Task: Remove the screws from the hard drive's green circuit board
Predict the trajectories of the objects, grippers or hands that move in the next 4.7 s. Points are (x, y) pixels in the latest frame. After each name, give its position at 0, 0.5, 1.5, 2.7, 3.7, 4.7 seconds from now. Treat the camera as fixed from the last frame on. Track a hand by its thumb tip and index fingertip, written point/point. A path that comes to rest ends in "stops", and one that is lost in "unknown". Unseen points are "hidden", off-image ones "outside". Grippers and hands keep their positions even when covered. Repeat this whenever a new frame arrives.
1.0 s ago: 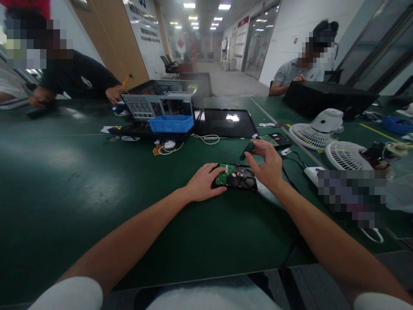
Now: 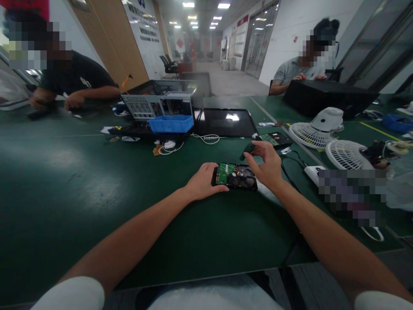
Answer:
left hand: (228, 189)/(220, 165) (228, 189)/(220, 166) (227, 188)/(221, 166) (227, 189)/(223, 166) (225, 190)/(227, 171) (225, 190)/(227, 172)

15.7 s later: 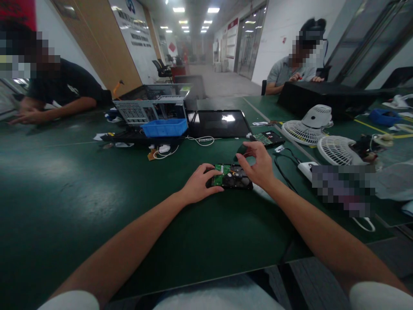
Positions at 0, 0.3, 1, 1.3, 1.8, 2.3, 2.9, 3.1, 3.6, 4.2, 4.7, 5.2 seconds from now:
dark green-handled screwdriver: (240, 153) (241, 152) (239, 151) (240, 152) (239, 152) (241, 153) (241, 153) (240, 154) (240, 153) (244, 152) (256, 156) hidden
right hand: (240, 156)/(245, 144) (240, 155)/(245, 143) (240, 156)/(244, 142) (240, 155)/(246, 142) (242, 155)/(243, 142) (242, 154)/(246, 143) (240, 156)/(245, 144) (240, 156)/(244, 144) (238, 157)/(244, 145) (241, 155)/(250, 142) (246, 159)/(246, 154) (236, 191)/(228, 161)

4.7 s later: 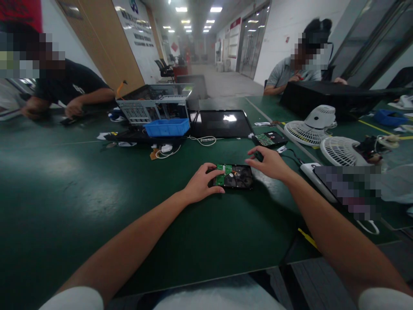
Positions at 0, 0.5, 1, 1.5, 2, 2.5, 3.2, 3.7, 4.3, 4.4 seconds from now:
dark green-handled screwdriver: (258, 157) hidden hidden hidden (227, 151) (237, 167) stops
black hard drive: (232, 177) (229, 176) (225, 172) (215, 156) (186, 167) (116, 176) (80, 178) (91, 175) (77, 174) (78, 171)
green circuit board: (223, 173) (221, 173) (219, 168) (212, 147) (184, 156) (117, 165) (83, 165) (103, 165) (125, 165) (125, 165)
left hand: (224, 191)/(225, 172) (223, 189)/(223, 168) (200, 161)/(202, 156) (200, 152)/(218, 155) (171, 153)/(192, 155) (103, 159)/(127, 165) (79, 157)/(91, 167) (96, 156)/(101, 167) (76, 153)/(87, 164) (71, 150)/(87, 160)
right hand: (248, 160)/(249, 154) (237, 191)/(230, 161) (226, 187)/(229, 161) (209, 163)/(226, 150) (214, 149)/(219, 154) (226, 156)/(227, 158) stops

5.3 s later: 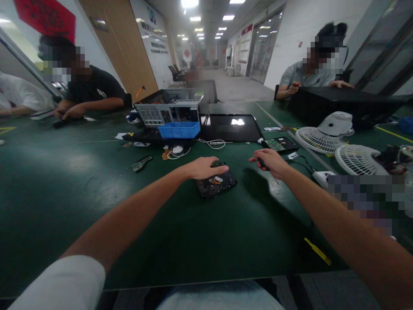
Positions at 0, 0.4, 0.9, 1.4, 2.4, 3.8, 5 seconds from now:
dark green-handled screwdriver: (263, 164) (265, 151) (245, 112) (256, 148) (257, 161) (256, 163) (248, 171)
green circuit board: (141, 164) (141, 164) (141, 164) (141, 164) (140, 165) (158, 160) (231, 170)
left hand: (227, 168)/(222, 162) (231, 198)/(227, 160) (227, 196)/(221, 162) (224, 195)/(220, 162) (166, 157)/(164, 152) (158, 162)/(158, 154) (220, 182)/(211, 162)
right hand: (253, 155)/(254, 154) (262, 145)/(261, 140) (249, 101)/(250, 102) (262, 136)/(261, 139) (262, 148)/(263, 152) (259, 150)/(261, 152) (238, 162)/(241, 161)

